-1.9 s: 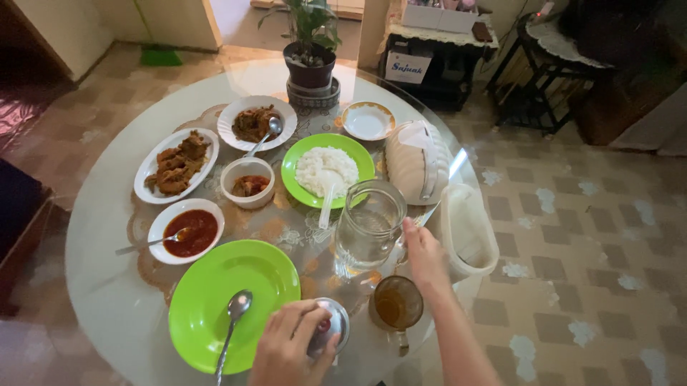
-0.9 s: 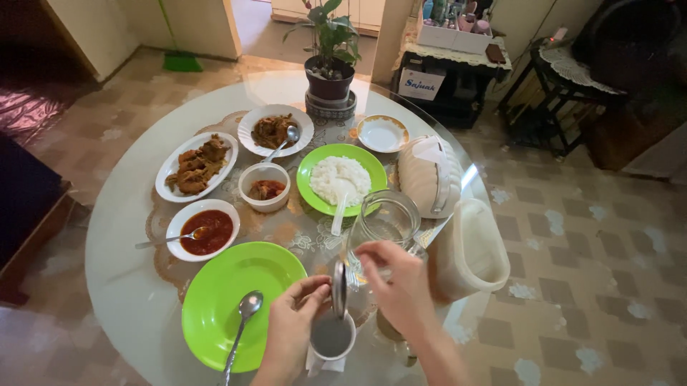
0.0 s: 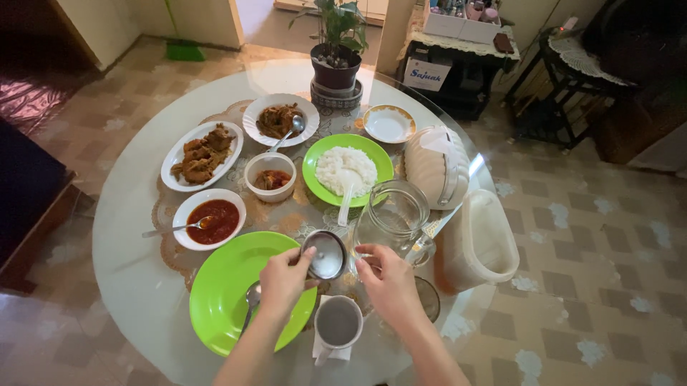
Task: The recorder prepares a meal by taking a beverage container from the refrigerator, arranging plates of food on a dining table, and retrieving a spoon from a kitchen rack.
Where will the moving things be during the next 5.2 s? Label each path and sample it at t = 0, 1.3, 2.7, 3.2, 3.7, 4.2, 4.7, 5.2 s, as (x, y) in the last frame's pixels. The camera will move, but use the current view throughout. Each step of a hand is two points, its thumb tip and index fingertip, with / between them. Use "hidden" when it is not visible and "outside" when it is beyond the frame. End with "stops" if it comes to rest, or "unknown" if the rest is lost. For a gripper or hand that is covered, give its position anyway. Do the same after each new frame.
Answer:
round metal cup lid: (324, 255) (324, 251) (308, 256) stops
clear glass water pitcher: (389, 227) (389, 227) (385, 228) (380, 214) (316, 324) (314, 367) outside outside
left hand: (313, 249)/(314, 260) (314, 255)/(304, 253) (315, 237)/(313, 236) (309, 229)/(313, 223) (282, 256)/(322, 261) (294, 288)/(317, 312) (304, 310)/(361, 323) (316, 340)/(370, 342)
right hand: (359, 261)/(359, 248) (421, 237)/(421, 236) (415, 217)/(417, 244) (448, 199)/(441, 222) (424, 296)/(415, 294) (415, 340)/(398, 359) (460, 378)/outside outside

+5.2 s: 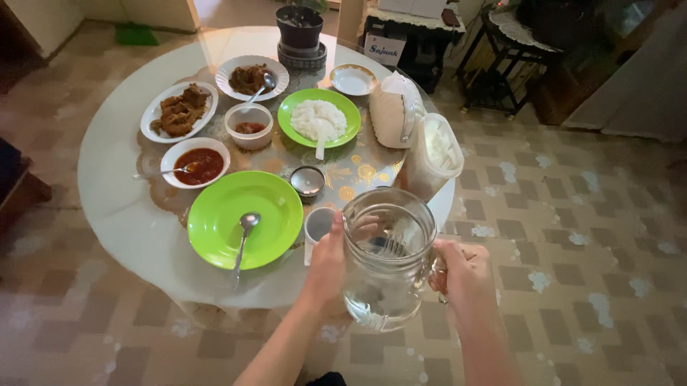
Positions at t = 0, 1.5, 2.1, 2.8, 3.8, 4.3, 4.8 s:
clear glass water pitcher: (386, 261) (391, 292) (392, 290) (390, 287) (383, 287) (388, 287) (391, 284)
left hand: (333, 215)/(371, 222) (308, 251)/(307, 248) (309, 247)/(311, 248) (308, 244)/(309, 245) (303, 245)/(306, 246) stops
right hand: (440, 243)/(436, 269) (429, 269)/(433, 297) (419, 270)/(422, 291) (414, 263)/(418, 285) (402, 263)/(411, 285) (398, 258)/(412, 282) (396, 253)/(408, 274)

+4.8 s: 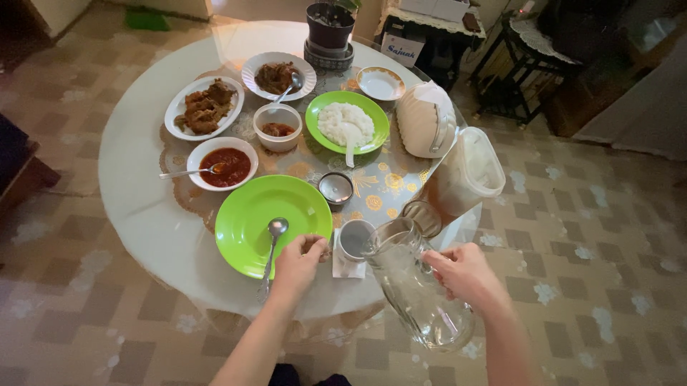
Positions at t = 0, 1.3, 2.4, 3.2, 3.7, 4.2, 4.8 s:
clear glass water pitcher: (420, 286) (430, 275) (432, 269) (433, 268) stops
right hand: (424, 253)/(436, 277) (432, 244)/(447, 267) (433, 236)/(463, 259) (431, 234)/(461, 257) (433, 233)/(464, 254) stops

